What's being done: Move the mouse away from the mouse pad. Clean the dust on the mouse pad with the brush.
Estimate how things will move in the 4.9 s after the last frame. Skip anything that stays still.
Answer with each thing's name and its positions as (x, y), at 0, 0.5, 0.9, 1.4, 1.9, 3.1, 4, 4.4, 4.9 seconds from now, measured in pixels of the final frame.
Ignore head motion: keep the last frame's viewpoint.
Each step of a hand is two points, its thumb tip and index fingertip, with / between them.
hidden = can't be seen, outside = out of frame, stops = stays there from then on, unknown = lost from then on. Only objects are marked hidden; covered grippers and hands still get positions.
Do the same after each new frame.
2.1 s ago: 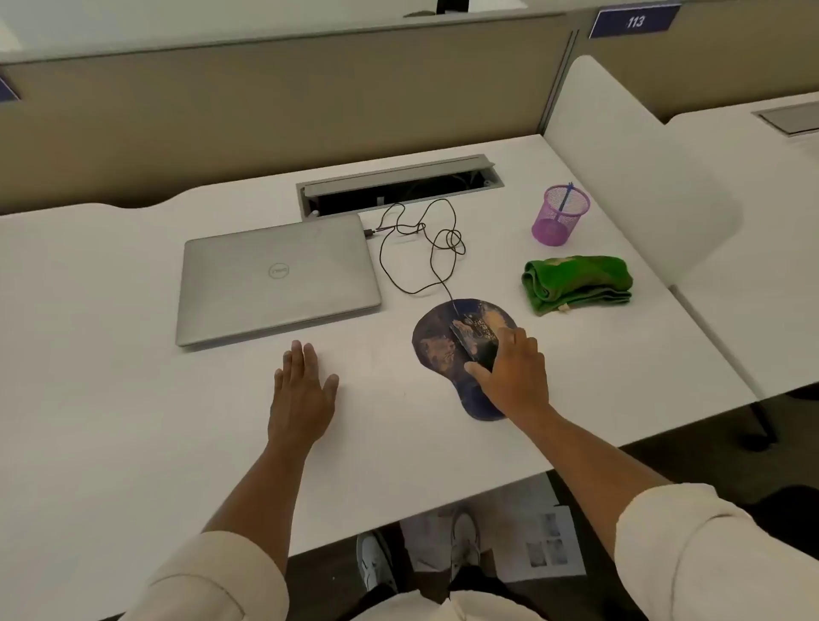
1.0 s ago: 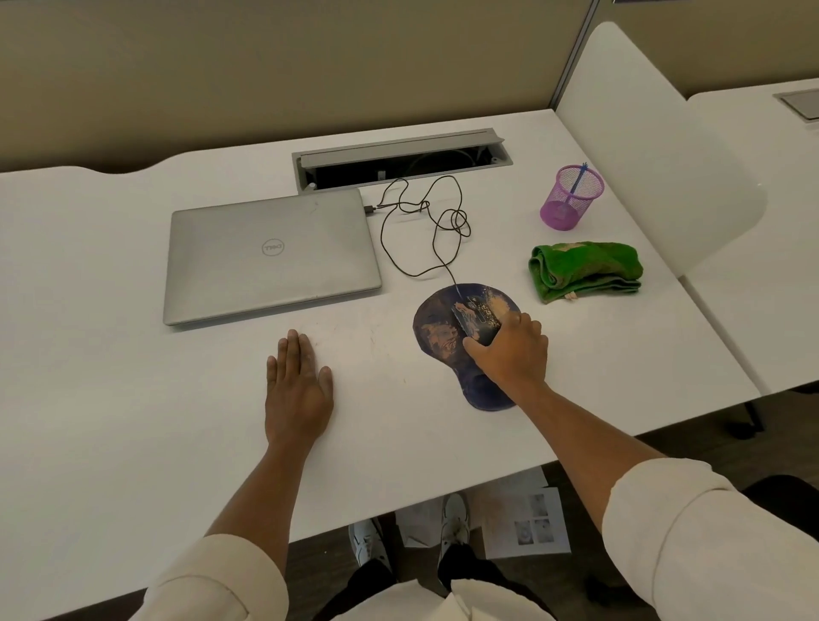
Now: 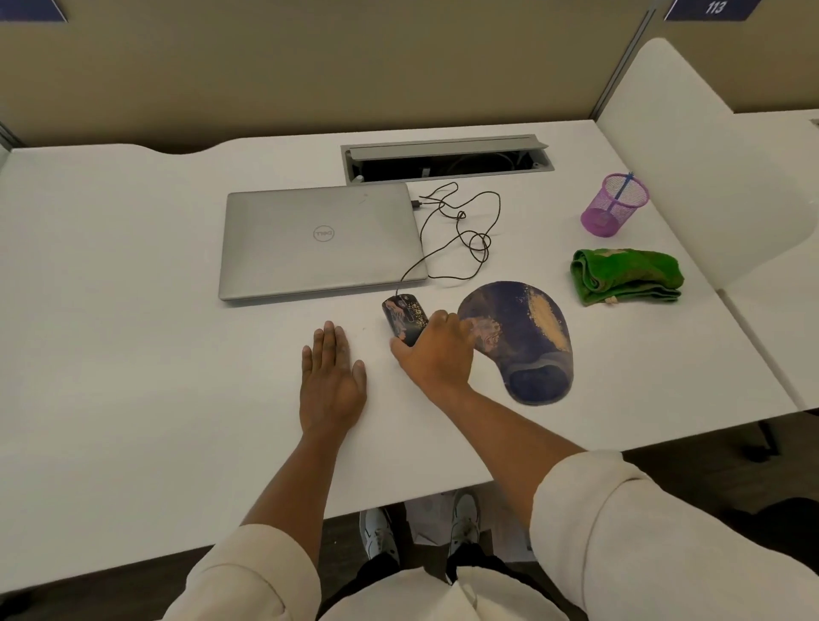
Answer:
black wired mouse: (407, 320) (391, 330) stops
small blue brush: (619, 193) (619, 193) (619, 193) (619, 193) (619, 193) (619, 193) (619, 193) (621, 191) (636, 186)
left hand: (354, 362)/(330, 328) (355, 363)/(330, 328) (356, 363)/(331, 328) (352, 360)/(329, 328) (378, 323)/(360, 289) (573, 266)/(557, 239) (566, 248)/(546, 219) stops
right hand: (395, 335)/(433, 325) (377, 343)/(418, 332) (374, 347)/(416, 331) (402, 335)/(441, 328) (470, 328)/(493, 312) (638, 254)/(647, 248) (631, 178)/(634, 170) (626, 176)/(629, 175) (646, 172)/(645, 176)

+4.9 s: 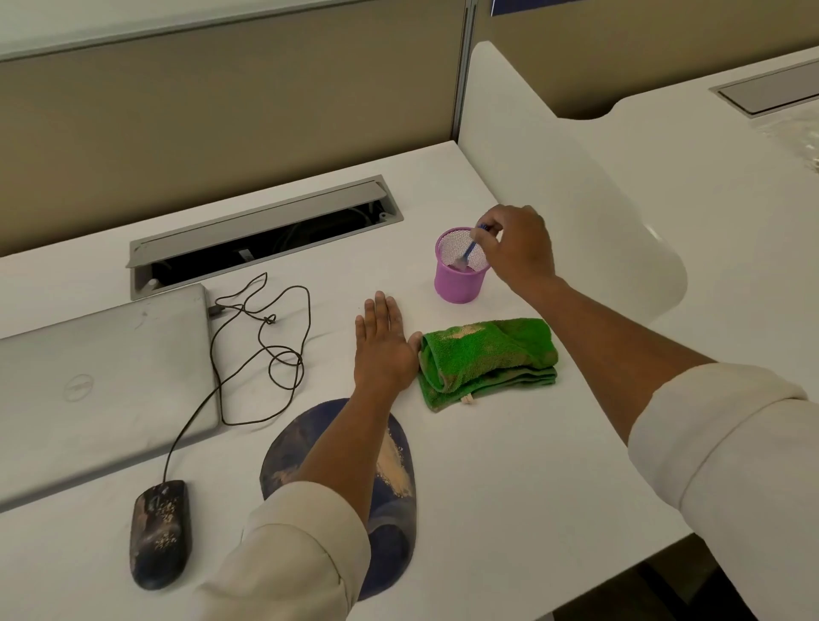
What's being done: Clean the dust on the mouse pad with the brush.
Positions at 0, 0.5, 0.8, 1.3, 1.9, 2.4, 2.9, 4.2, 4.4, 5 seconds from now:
small blue brush: (471, 247) (433, 284) (362, 396) (335, 479) (352, 399) (344, 393) (361, 401) (356, 404) (336, 403) (353, 412)
left hand: (414, 331)/(385, 298) (362, 369)/(334, 330) (315, 447)/(279, 402) (300, 537)/(236, 483) (302, 544)/(249, 478) stops
right hand: (477, 229)/(481, 231) (442, 273)/(447, 276) (366, 382)/(372, 383) (332, 472)/(339, 466) (354, 390)/(353, 390) (345, 380)/(350, 384) (365, 381)/(369, 388) (350, 395)/(360, 399) (334, 393)/(340, 397) (348, 406)/(351, 411)

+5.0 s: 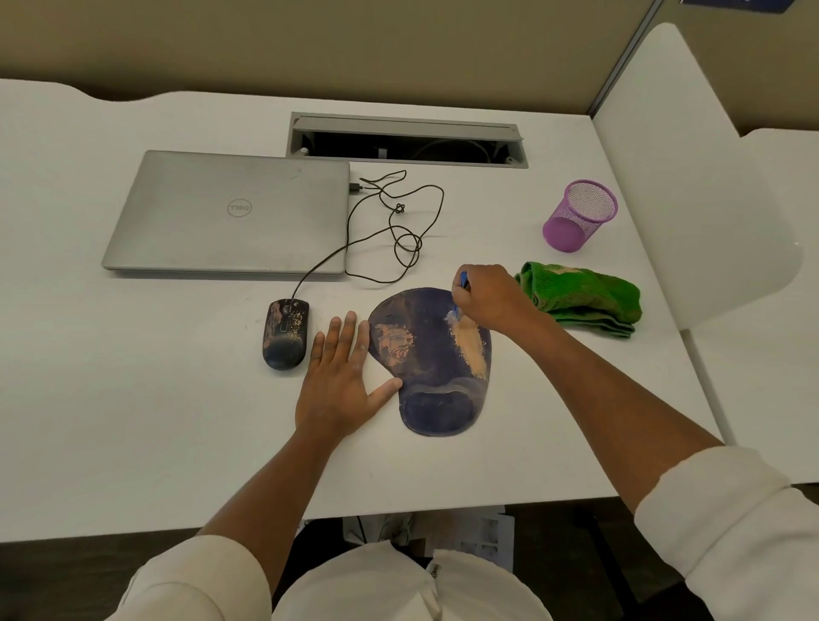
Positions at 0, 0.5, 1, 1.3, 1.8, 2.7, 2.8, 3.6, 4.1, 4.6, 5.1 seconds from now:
small blue brush: (461, 296) (464, 286) (471, 290) (475, 286) (479, 298) (471, 295) (468, 293) (485, 311) (483, 296) (469, 298) (492, 309)
right hand: (461, 289)/(458, 295) (468, 273)/(467, 283) (475, 280)/(472, 289) (481, 277)/(477, 289) (481, 287)/(479, 298) (470, 288)/(470, 296) (467, 288)/(466, 295) (492, 303)/(486, 313) (488, 284)/(485, 297) (473, 290)/(470, 299) (497, 302)/(496, 313)

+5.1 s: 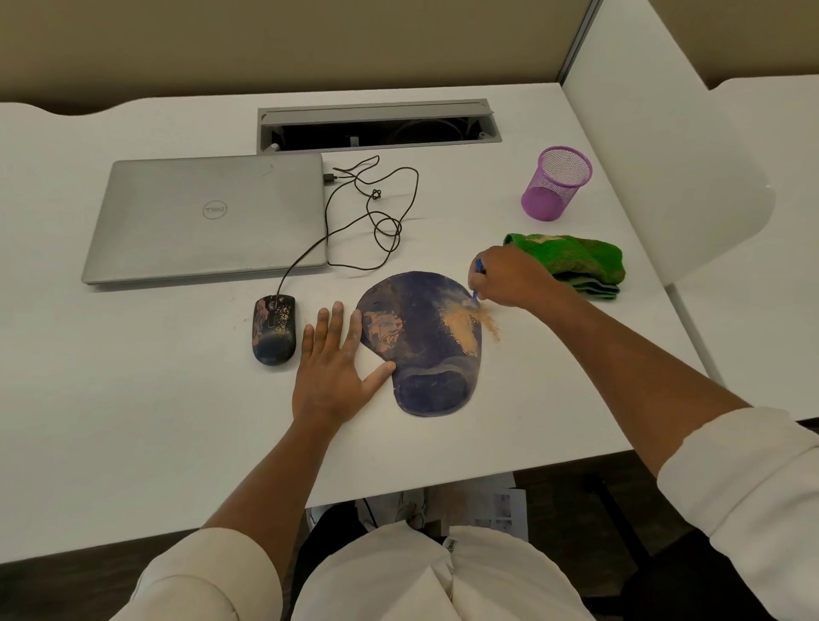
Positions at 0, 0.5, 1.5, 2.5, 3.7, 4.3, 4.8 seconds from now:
small blue brush: (476, 284) (469, 276) (463, 290) (474, 287) (498, 309) (488, 318) (482, 292)
right hand: (480, 276)/(481, 287) (470, 264)/(472, 276) (463, 282)/(467, 295) (475, 279)/(473, 292) (499, 299)/(495, 311) (488, 309)/(491, 326) (481, 282)/(482, 290)

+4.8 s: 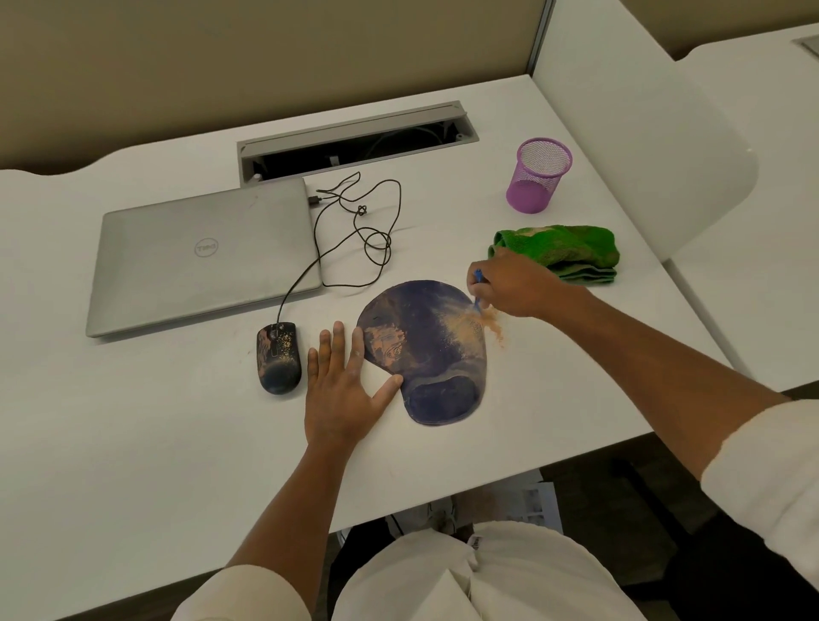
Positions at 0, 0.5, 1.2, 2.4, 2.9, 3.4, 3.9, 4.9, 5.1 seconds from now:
small blue brush: (479, 293) (474, 277) (475, 292) (479, 285) (458, 279) (440, 287) (462, 298) (471, 289) (468, 299)
right hand: (476, 284)/(478, 292) (479, 268)/(477, 280) (476, 281)/(478, 295) (480, 270)/(485, 279) (463, 270)/(462, 282) (448, 279)/(453, 292) (462, 292)/(474, 303) (475, 282)/(475, 293) (474, 294)/(479, 303)

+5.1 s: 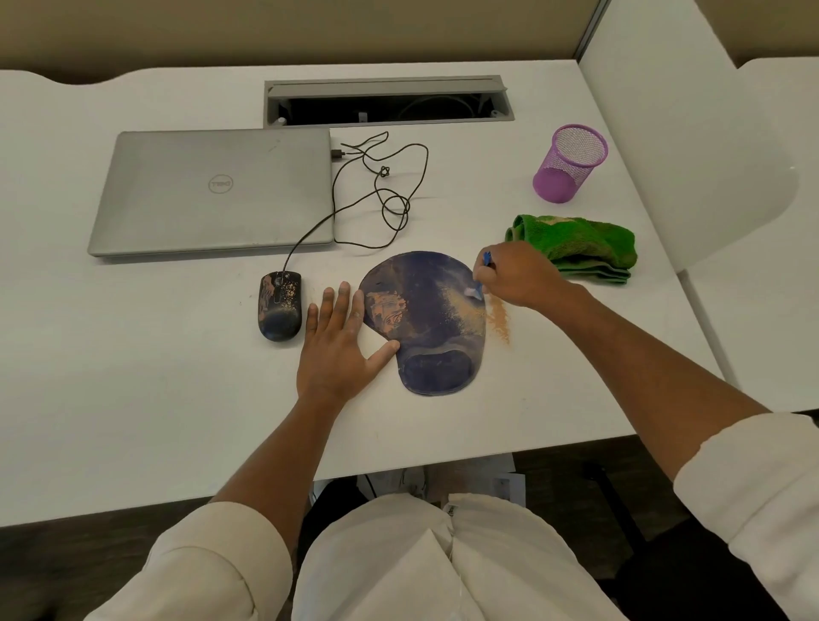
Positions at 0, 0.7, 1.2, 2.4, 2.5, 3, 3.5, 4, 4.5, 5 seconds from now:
small blue brush: (480, 277) (444, 263) (449, 284) (467, 279) (454, 299) (478, 296) (495, 296) (493, 289) (474, 300) (468, 294)
right hand: (486, 272)/(490, 283) (451, 260)/(448, 268) (454, 280)/(457, 291) (472, 274)/(458, 280) (462, 295)/(450, 303) (481, 291)/(477, 303) (491, 294)/(496, 301) (488, 289)/(489, 293) (478, 303)/(479, 303) (469, 294)/(472, 295)

